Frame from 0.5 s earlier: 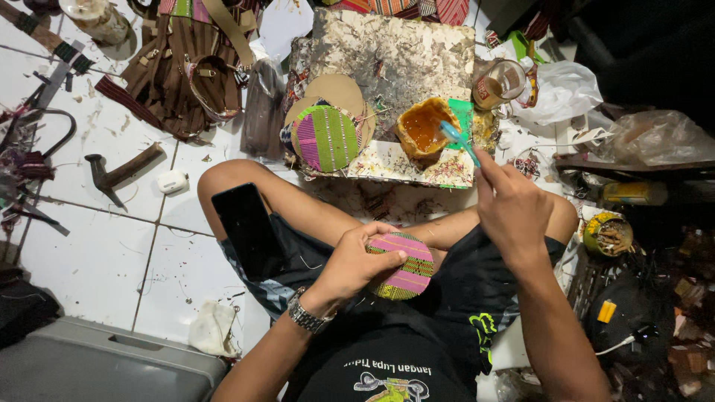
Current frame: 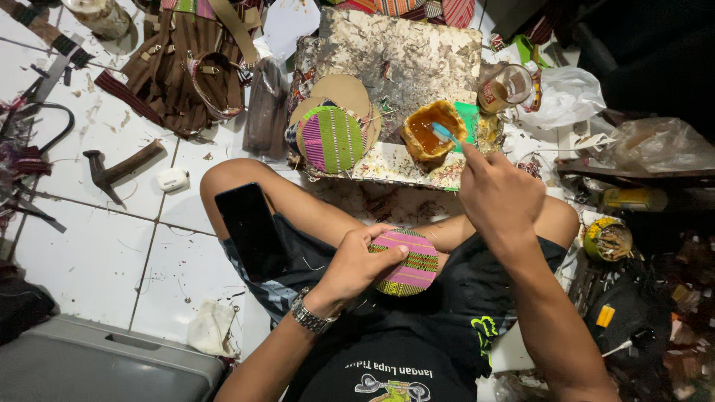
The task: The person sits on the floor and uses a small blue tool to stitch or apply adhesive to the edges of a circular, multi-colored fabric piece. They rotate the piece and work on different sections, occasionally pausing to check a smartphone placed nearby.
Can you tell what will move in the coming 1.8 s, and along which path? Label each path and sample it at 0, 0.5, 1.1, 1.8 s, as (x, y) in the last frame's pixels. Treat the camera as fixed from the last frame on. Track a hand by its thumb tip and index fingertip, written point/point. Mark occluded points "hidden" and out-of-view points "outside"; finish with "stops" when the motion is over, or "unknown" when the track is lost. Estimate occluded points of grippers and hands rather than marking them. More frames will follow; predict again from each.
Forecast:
pink striped round fabric piece: (403, 262) (404, 263) (411, 284) (409, 277)
blue toothbrush glue applicator: (455, 142) (470, 179) (447, 243) (469, 246)
left hand: (411, 253)/(411, 233) (413, 251)/(412, 233) (427, 272)/(426, 259) (420, 267)/(421, 249)
right hand: (472, 162)/(464, 149) (492, 198)/(481, 191) (468, 244)/(459, 239) (489, 248)/(478, 243)

